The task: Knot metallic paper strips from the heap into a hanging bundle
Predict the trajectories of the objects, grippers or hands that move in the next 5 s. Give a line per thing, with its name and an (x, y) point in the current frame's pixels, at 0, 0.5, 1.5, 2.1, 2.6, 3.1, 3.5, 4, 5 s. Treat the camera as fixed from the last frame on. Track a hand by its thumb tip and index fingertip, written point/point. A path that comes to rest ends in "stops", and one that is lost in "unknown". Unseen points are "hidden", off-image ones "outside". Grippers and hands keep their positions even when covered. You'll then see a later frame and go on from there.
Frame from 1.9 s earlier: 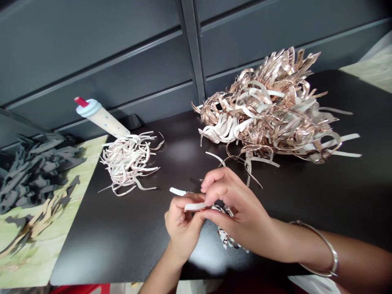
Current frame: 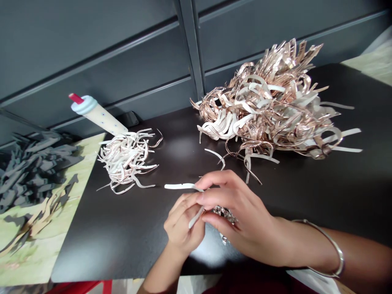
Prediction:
white-backed metallic strip: (195, 188) (190, 188) (189, 184) (122, 184) (130, 185) (136, 186) stops
curved rose-gold and white strip: (221, 158) (221, 158) (221, 158) (221, 158) (219, 159) (190, 179) (162, 193) (190, 227) (204, 232)
left hand: (204, 210)/(208, 208) (201, 206)/(207, 206) (200, 200)/(207, 201) (145, 174)/(146, 171) (153, 176)/(155, 166) (199, 184)/(206, 203) (203, 184)/(200, 185) (210, 190)/(215, 196) (216, 195)/(223, 198)
right hand: (213, 209)/(197, 206) (209, 201)/(208, 214) (206, 196)/(206, 206) (234, 216)/(232, 221) (232, 174)/(220, 174) (209, 182)/(204, 189) (213, 194)/(212, 197) (217, 188)/(215, 194) (219, 190)/(217, 198)

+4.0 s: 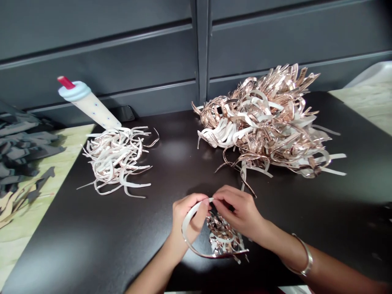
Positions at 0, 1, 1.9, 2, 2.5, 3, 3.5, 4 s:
curved rose-gold and white strip: (191, 247) (206, 252) (210, 253) (212, 254) (213, 259) (218, 258) (216, 259) (224, 263)
left hand: (208, 200)/(212, 207) (213, 206)/(219, 209) (210, 204)/(214, 215) (211, 206)/(214, 218) (212, 205)/(215, 221) (214, 208)/(217, 220) (212, 204)/(215, 219) (216, 208)/(218, 219)
right hand: (216, 200)/(212, 205) (217, 201)/(213, 209) (216, 202)/(213, 209) (216, 203)/(214, 211) (217, 203)/(212, 210) (220, 202)/(220, 214) (217, 203)/(214, 210) (220, 204)/(223, 216)

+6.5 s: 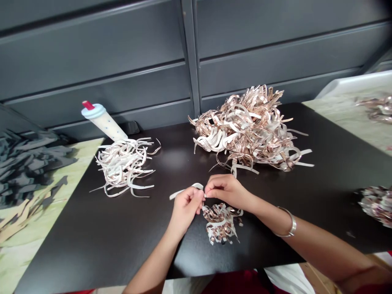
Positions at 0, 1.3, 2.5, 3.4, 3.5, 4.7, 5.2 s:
curved rose-gold and white strip: (196, 187) (200, 160) (221, 146) (196, 140) (208, 131) (215, 224) (218, 224)
left hand: (207, 192)/(202, 203) (199, 191)/(211, 186) (210, 163)/(216, 158) (201, 167)/(209, 153) (202, 163)/(201, 150) (209, 169)/(216, 176) (214, 172)/(219, 179)
right hand: (203, 194)/(206, 199) (214, 177)/(208, 186) (233, 136)/(223, 147) (225, 160)/(221, 165) (228, 160)/(221, 168) (217, 163)/(215, 172) (220, 161)/(220, 176)

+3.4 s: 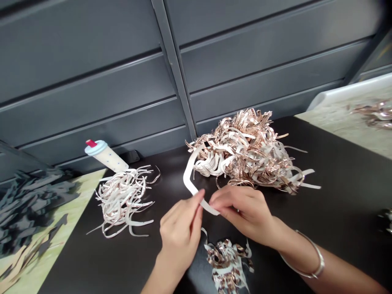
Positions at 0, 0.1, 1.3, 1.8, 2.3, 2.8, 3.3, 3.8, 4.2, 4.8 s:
curved rose-gold and white strip: (189, 182) (199, 174) (215, 289) (219, 287) (224, 285) (219, 274) (205, 282) (200, 183) (186, 194) (205, 178)
left hand: (197, 208)/(203, 194) (197, 205)/(194, 192) (205, 211)/(214, 218) (210, 215)/(218, 221) (210, 214)/(217, 218) (206, 209)/(216, 211) (203, 207)/(211, 216) (206, 200)/(204, 218) (209, 214)/(206, 228) (204, 215)/(206, 228)
right hand: (218, 205)/(214, 213) (221, 206)/(215, 217) (212, 204)/(212, 212) (216, 202)/(218, 217) (213, 205)/(219, 219) (213, 202)/(215, 215) (209, 201)/(209, 204) (206, 205)/(212, 209) (210, 215)/(211, 217) (214, 215)/(214, 209)

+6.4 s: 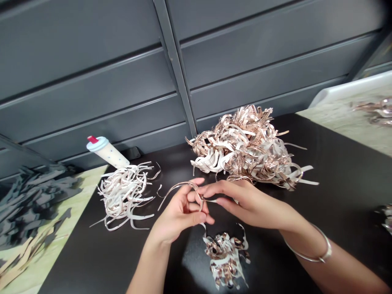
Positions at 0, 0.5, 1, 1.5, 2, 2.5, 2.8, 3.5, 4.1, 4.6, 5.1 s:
curved rose-gold and white strip: (195, 188) (189, 188) (190, 196) (181, 198) (191, 189) (200, 181) (193, 185) (202, 184) (204, 184) (177, 180) (169, 185)
thin peeled backing strip: (210, 201) (206, 202) (212, 192) (220, 205) (221, 187) (232, 174) (225, 182) (216, 202) (230, 202) (202, 210) hidden
left hand: (210, 216)/(203, 184) (202, 208)/(193, 185) (197, 215)/(193, 191) (209, 210)/(199, 209) (200, 203)/(192, 201) (203, 201)/(205, 199) (197, 198)/(200, 196) (205, 200)/(209, 191) (204, 199)/(207, 190) (187, 198)/(188, 185) (177, 209)/(182, 195)
right hand: (218, 200)/(200, 198) (215, 203)/(195, 198) (229, 190)/(213, 181) (235, 201)/(222, 189) (246, 180)/(244, 181) (260, 157)/(263, 154) (245, 169)/(235, 173) (205, 195)/(207, 199) (216, 189)/(206, 190) (211, 215)/(196, 214) unknown

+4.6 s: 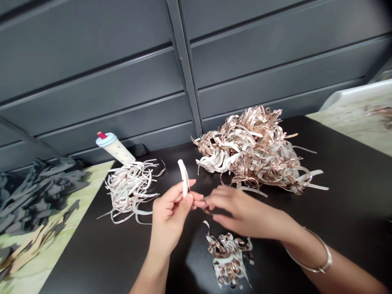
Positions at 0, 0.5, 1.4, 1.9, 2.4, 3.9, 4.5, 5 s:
curved rose-gold and white strip: (184, 177) (177, 181) (193, 181) (186, 187) (194, 190) (197, 191) (189, 194) (190, 194)
left hand: (194, 195)/(195, 183) (185, 204)/(190, 191) (183, 197)/(178, 190) (198, 197)/(204, 203) (210, 203)/(215, 210) (216, 204)/(220, 215) (209, 203)/(214, 208) (207, 203)/(214, 209)

